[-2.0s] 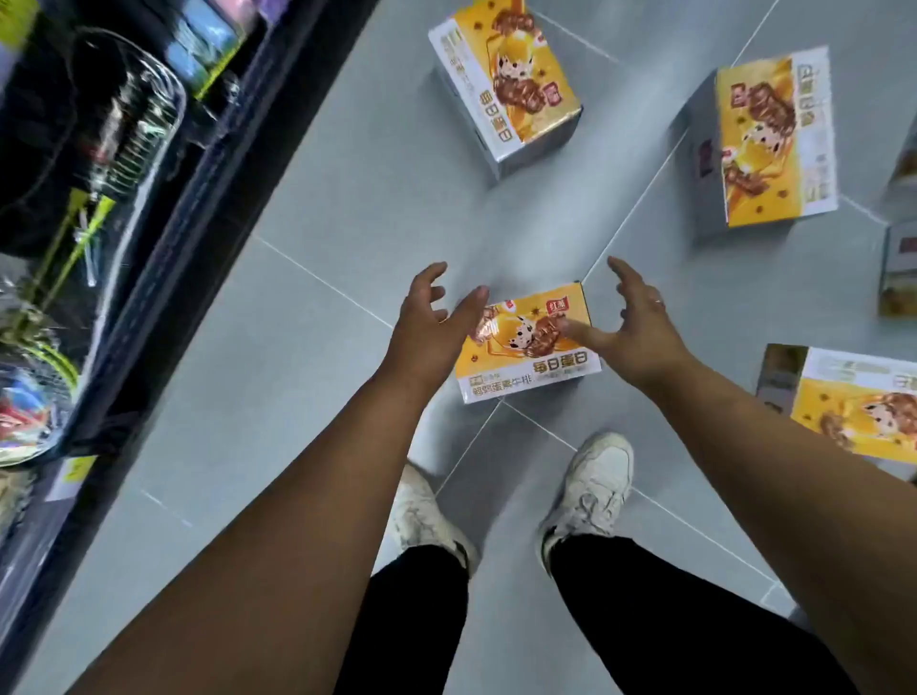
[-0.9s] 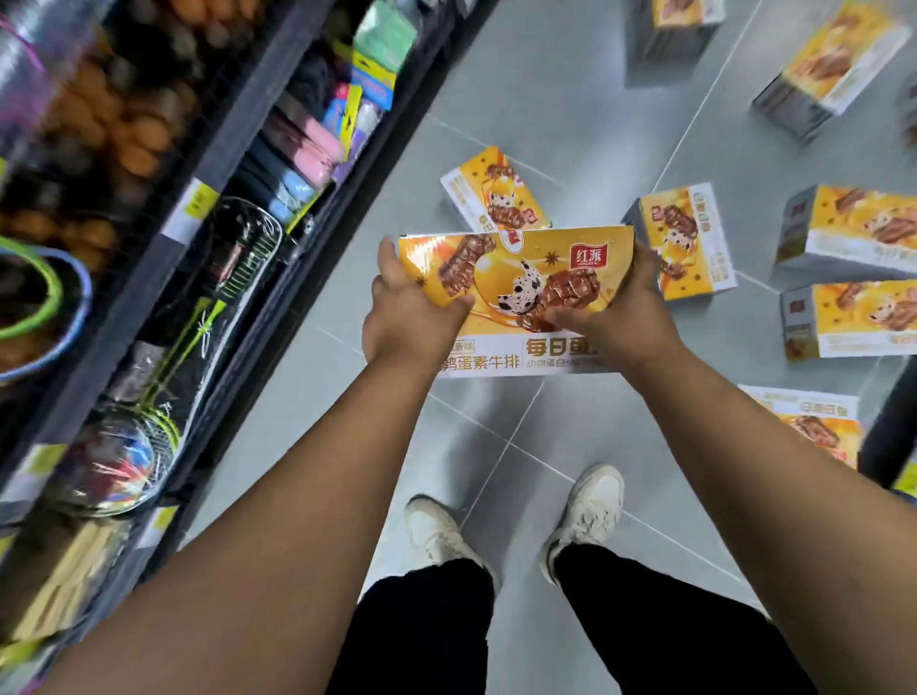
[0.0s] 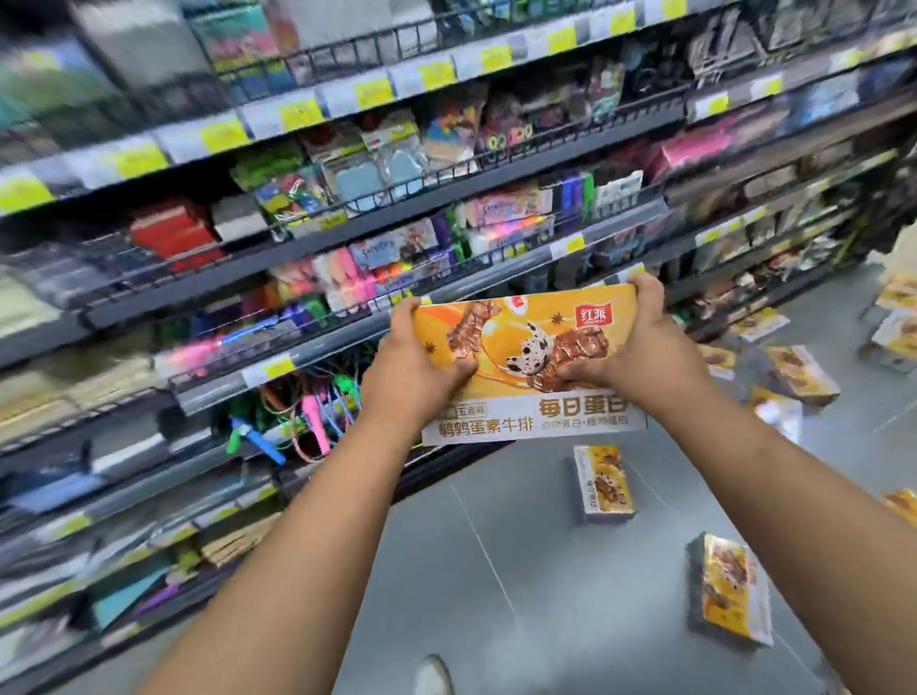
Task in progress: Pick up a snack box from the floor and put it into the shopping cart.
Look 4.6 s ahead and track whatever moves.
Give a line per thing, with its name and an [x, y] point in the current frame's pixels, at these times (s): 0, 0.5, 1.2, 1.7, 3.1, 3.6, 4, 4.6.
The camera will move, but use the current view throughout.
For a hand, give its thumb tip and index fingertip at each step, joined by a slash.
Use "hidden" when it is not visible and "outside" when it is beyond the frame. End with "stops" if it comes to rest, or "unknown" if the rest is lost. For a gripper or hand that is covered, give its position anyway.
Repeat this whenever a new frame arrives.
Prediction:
yellow and white snack box: [527, 361] [165, 500] outside hidden hidden hidden hidden hidden
left hand: [473, 355]/[417, 296] [79, 539]/outside unknown
right hand: [558, 370]/[630, 280] [185, 502]/[227, 356] outside unknown

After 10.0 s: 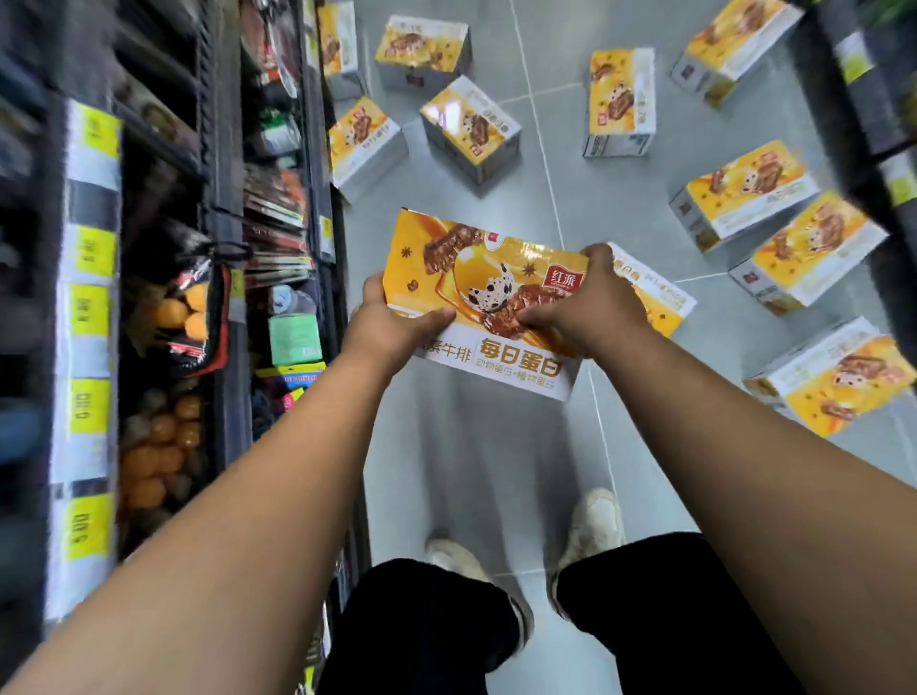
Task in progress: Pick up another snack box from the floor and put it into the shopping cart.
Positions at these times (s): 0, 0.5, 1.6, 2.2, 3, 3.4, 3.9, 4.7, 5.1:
yellow and white snack box: [484, 302] outside hidden hidden hidden hidden hidden hidden hidden
left hand: [452, 309]/[402, 279] outside unknown
right hand: [516, 306]/[577, 256] outside unknown

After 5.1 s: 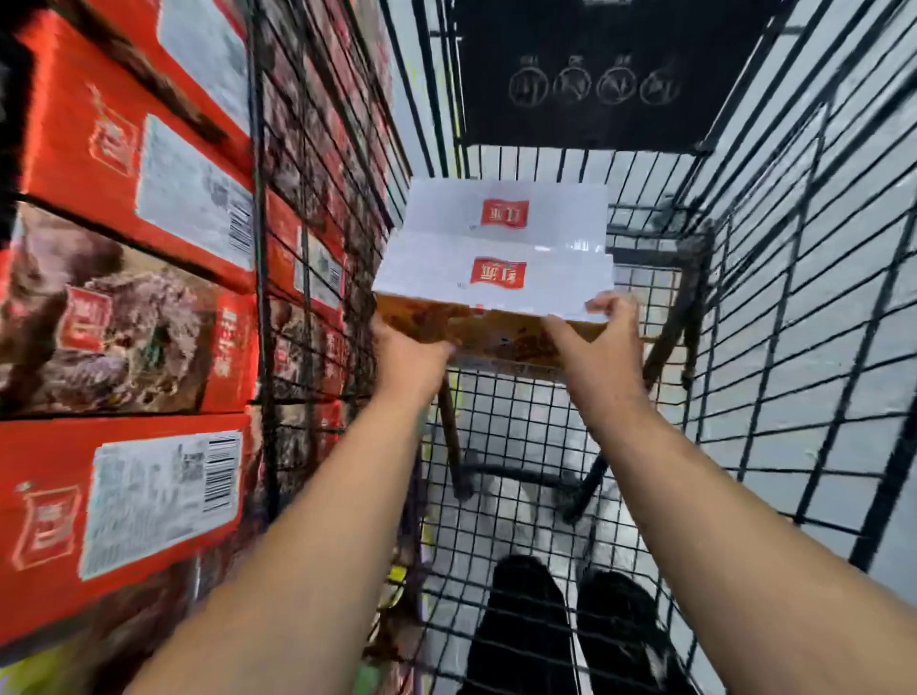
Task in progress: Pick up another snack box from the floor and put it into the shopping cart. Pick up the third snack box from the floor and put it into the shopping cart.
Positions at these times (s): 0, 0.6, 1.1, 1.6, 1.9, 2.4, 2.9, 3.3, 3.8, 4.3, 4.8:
left hand: [457, 341]/[381, 317] [473, 330]/[390, 308] [527, 314]/[465, 235] unknown
right hand: [553, 320]/[587, 307] [546, 326]/[569, 304] [652, 320]/[725, 255] unknown

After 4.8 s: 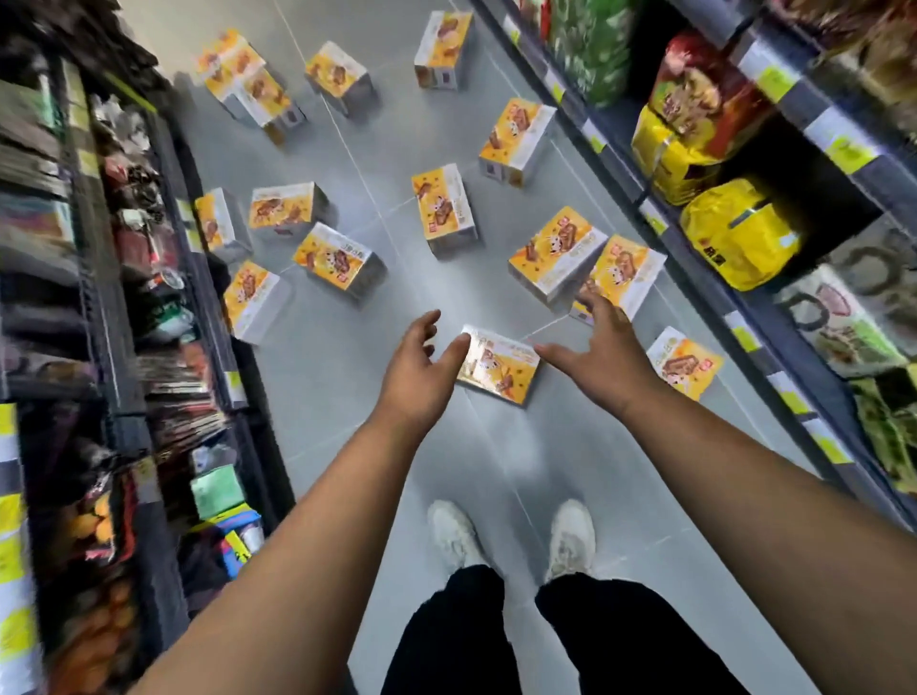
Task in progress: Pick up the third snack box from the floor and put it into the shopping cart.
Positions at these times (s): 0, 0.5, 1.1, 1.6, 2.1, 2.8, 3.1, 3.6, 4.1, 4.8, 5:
yellow and white snack box: [497, 365] [497, 365] [504, 355] [550, 289] [798, 167] hidden hidden hidden hidden hidden hidden
left hand: [465, 332]/[441, 310] [483, 356]/[456, 338] [489, 352]/[460, 338] [522, 278]/[480, 246] [694, 137]/[590, 47] unknown
right hand: [536, 342]/[573, 294] [513, 373]/[545, 343] [518, 365]/[549, 347] [584, 308]/[648, 279] [884, 239]/outside unknown

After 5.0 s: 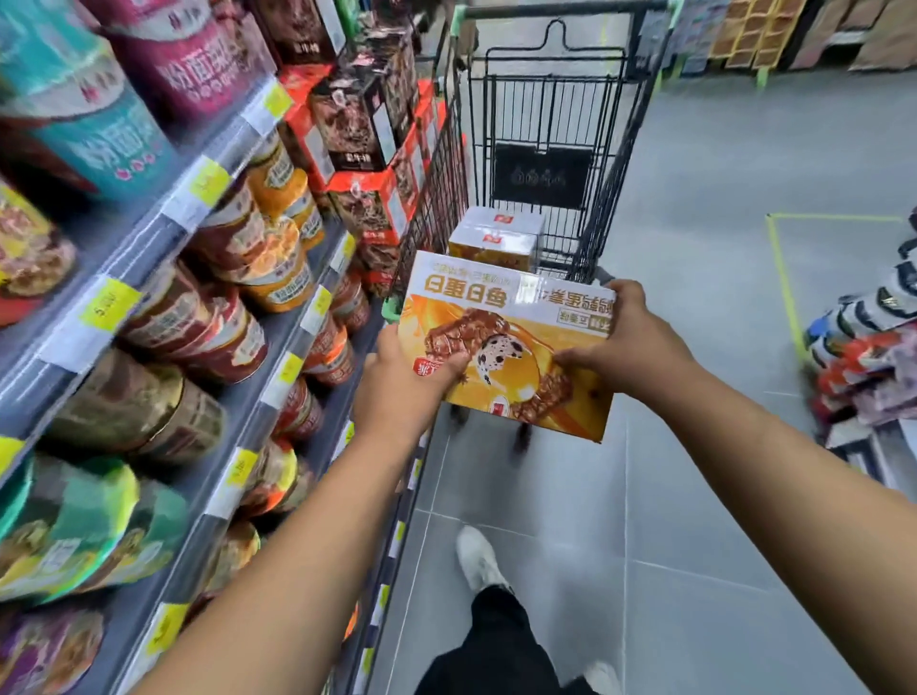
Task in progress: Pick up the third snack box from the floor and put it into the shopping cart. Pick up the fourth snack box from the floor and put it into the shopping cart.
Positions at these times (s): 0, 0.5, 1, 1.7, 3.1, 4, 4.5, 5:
yellow and white snack box: [507, 345] [476, 225] [487, 231] [489, 265] [485, 268] [485, 268] hidden hidden
left hand: [463, 342]/[408, 322] [444, 224]/[408, 219] [466, 234]/[433, 225] [479, 258]/[443, 264] [467, 213]/[460, 209] [312, 295]/[292, 290] outside unknown
right hand: [546, 348]/[597, 281] [503, 228]/[545, 192] [509, 221]/[538, 201] [508, 269]/[528, 250] [489, 214]/[508, 200] [326, 296]/[313, 276] [142, 681]/[102, 647] outside

